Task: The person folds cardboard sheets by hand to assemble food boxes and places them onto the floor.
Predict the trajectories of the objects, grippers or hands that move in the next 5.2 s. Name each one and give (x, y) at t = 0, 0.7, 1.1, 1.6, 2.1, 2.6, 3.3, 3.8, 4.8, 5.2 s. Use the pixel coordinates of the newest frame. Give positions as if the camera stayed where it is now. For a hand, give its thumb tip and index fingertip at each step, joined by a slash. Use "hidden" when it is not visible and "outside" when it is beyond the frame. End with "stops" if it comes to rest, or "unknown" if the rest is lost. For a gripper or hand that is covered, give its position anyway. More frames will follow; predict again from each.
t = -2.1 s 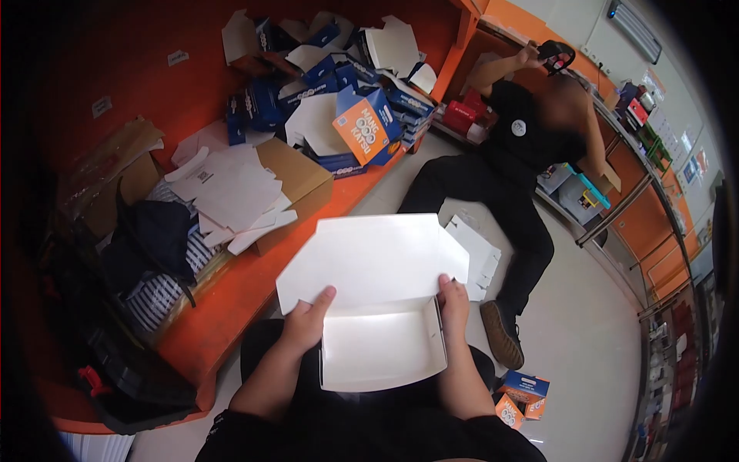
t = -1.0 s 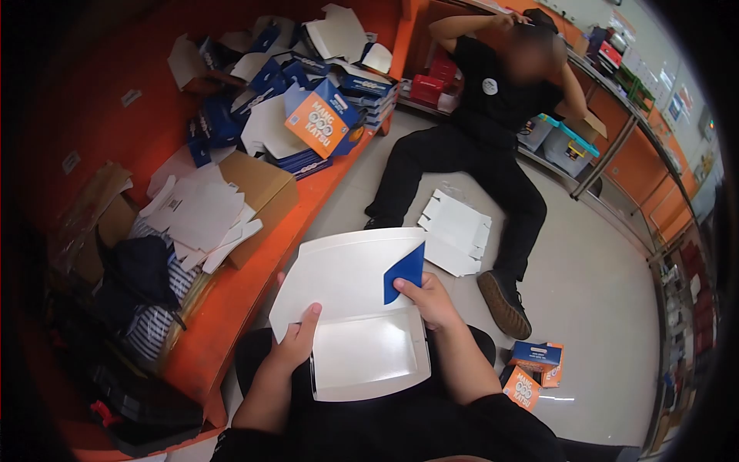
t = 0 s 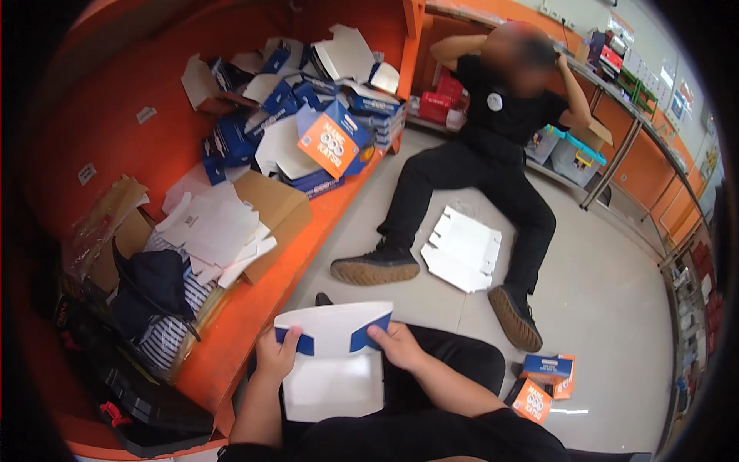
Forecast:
orange and blue food box: (334, 363) (294, 387) (309, 392) (323, 392) (323, 399) (329, 407) (293, 378) (285, 371) (285, 380) (273, 351)
left hand: (297, 328)/(291, 322) (249, 358)/(246, 356) (255, 364)/(256, 364) (273, 370)/(272, 367) (285, 378)/(284, 369) (299, 382)/(294, 375) (226, 375)/(231, 360) (255, 393)/(240, 378) (263, 415)/(242, 378) (236, 369)/(229, 347)
right hand: (369, 328)/(357, 331) (339, 338)/(331, 326) (341, 338)/(336, 339) (345, 350)/(337, 344) (340, 364)/(335, 356) (313, 383)/(317, 370) (344, 348)/(327, 342) (325, 369)/(314, 344) (335, 389)/(317, 341) (309, 364)/(305, 326)

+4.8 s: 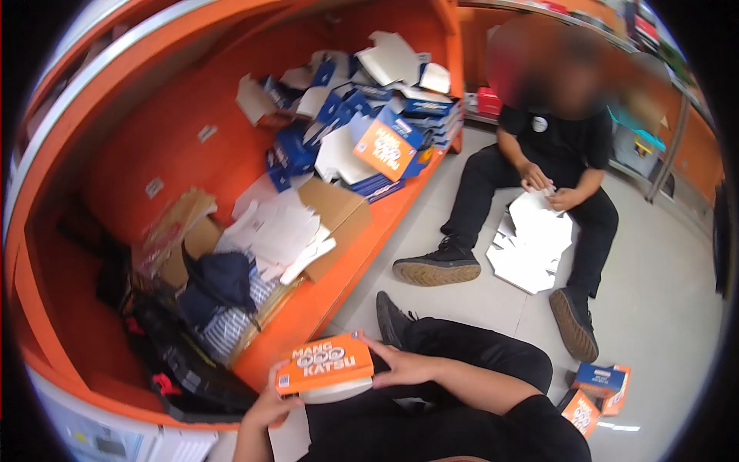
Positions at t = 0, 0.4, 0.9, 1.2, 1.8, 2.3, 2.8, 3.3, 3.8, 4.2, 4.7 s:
orange and blue food box: (326, 367) (323, 341) (358, 319) (373, 319) (371, 302) (358, 296) (358, 303) (355, 301) (415, 312) (645, 349) (619, 439)
left hand: (299, 396)/(288, 363) (285, 355)/(283, 336) (335, 350)/(311, 310) (351, 351)/(325, 310) (336, 346)/(313, 296) (316, 309)/(311, 282) (352, 329)/(343, 298) (350, 312)/(325, 288) (398, 318)/(387, 299) (456, 358)/(461, 356) (431, 345)/(431, 341)
right hand: (369, 379)/(361, 334) (353, 356)/(354, 321) (398, 333)/(405, 299) (410, 335)/(417, 302) (411, 331)/(421, 292) (386, 343)/(400, 312) (358, 344)/(358, 290) (362, 334)/(365, 270) (432, 344)/(452, 300) (635, 382)/(635, 380) (613, 455)/(604, 461)

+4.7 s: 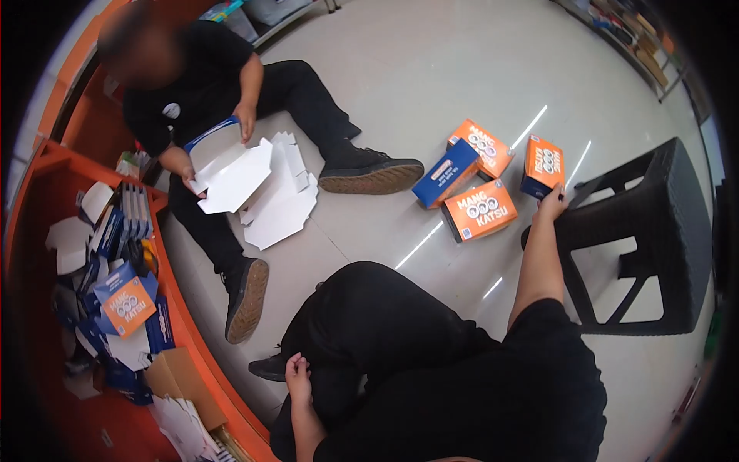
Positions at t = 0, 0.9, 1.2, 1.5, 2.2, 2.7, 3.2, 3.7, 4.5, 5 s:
orange and blue food box: (127, 301) (127, 301) (127, 301) (127, 301) (127, 301) (127, 302) (93, 283) (199, 364) (281, 451) (263, 404)
orange and blue food box: (447, 174) (455, 166) (499, 154) (506, 146) stops
orange and blue food box: (479, 210) (479, 210) (479, 210) (481, 206) (497, 189) stops
left hand: (302, 358)/(301, 354) (302, 356)/(302, 354) (303, 353)/(302, 353) (303, 354)/(302, 353) (169, 390)/(161, 387) (128, 325)/(122, 336) (82, 329)/(77, 321) (150, 448)/(139, 428) outside/(204, 443) outside/(208, 439)
right hand: (559, 183)/(558, 193) (476, 166)/(461, 137) (517, 152)/(528, 137) (461, 244)/(451, 218) (260, 290)/(252, 290) (279, 322)/(278, 310) (250, 325)/(228, 300) (180, 335)/(174, 325) outside/(240, 448) (233, 382)/(240, 374)

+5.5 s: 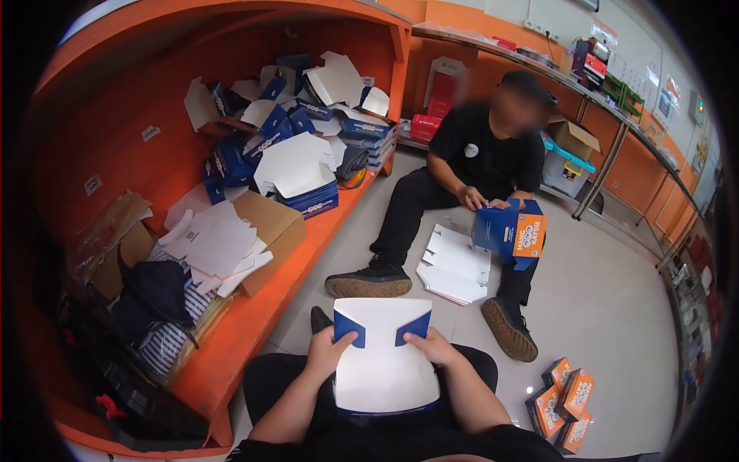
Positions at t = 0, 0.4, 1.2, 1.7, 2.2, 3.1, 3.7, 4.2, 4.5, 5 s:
orange and blue food box: (383, 356) (377, 357) (389, 374) (388, 382) (384, 394) (315, 378) (280, 376) (263, 377) (263, 377) (268, 374)
left hand: (354, 334)/(352, 333) (345, 333)/(348, 332) (350, 341)/(353, 339) (359, 361)/(357, 353) (368, 367)/(367, 362) (260, 346)/(274, 337) (239, 385)/(232, 363) (220, 376)/(216, 359) (227, 375)/(222, 356) (231, 388)/(224, 360)
right hand: (404, 333)/(399, 335) (411, 323)/(401, 328) (425, 336)/(422, 330) (418, 349)/(412, 345) (390, 366)/(389, 359) (387, 365)/(372, 351) (319, 382)/(312, 347) (306, 381)/(295, 348) (310, 386)/(298, 351) (312, 387)/(309, 341)

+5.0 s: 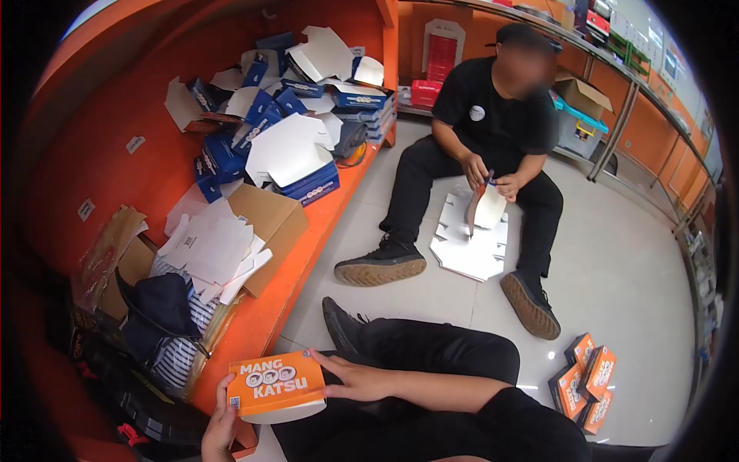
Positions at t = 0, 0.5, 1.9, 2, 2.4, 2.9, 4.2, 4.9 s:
orange and blue food box: (276, 387) (283, 360) (385, 346) (382, 347) (371, 310) (366, 330) (375, 299) (372, 317)
left hand: (240, 406)/(231, 374) (248, 392)/(232, 360) (356, 390)/(317, 346) (352, 391)/(311, 348) (330, 328)/(313, 302) (360, 352)/(346, 313) (319, 326)/(311, 318) (338, 326)/(339, 314)
right hand: (322, 397)/(316, 347) (323, 380)/(329, 327) (455, 341)/(452, 331) (458, 339)/(453, 328) (416, 319)/(426, 270) (363, 372)/(358, 318) (359, 350)/(383, 318) (390, 339)/(403, 304)

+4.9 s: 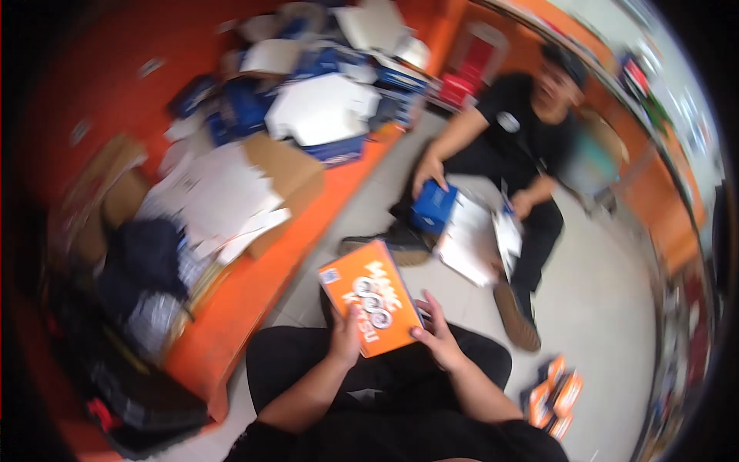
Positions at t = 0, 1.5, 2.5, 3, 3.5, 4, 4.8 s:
orange and blue food box: (371, 299) (576, 390) stops
stack of nested open blue and white boxes: (322, 117) (322, 117) (330, 122) (330, 127) (333, 128) (350, 134) (352, 147)
left hand: (352, 306)/(350, 293) (400, 258)/(398, 248) (298, 101)/(298, 83) (315, 115)/(313, 110) (317, 95)/(310, 95) (347, 120)/(344, 118) (339, 109)/(336, 110)
right hand: (412, 329)/(424, 294) (519, 339)/(528, 325) (438, 320)/(438, 310) (437, 321)/(437, 311) (437, 322)/(437, 313) (383, 124)/(376, 136) (349, 103)/(355, 110)

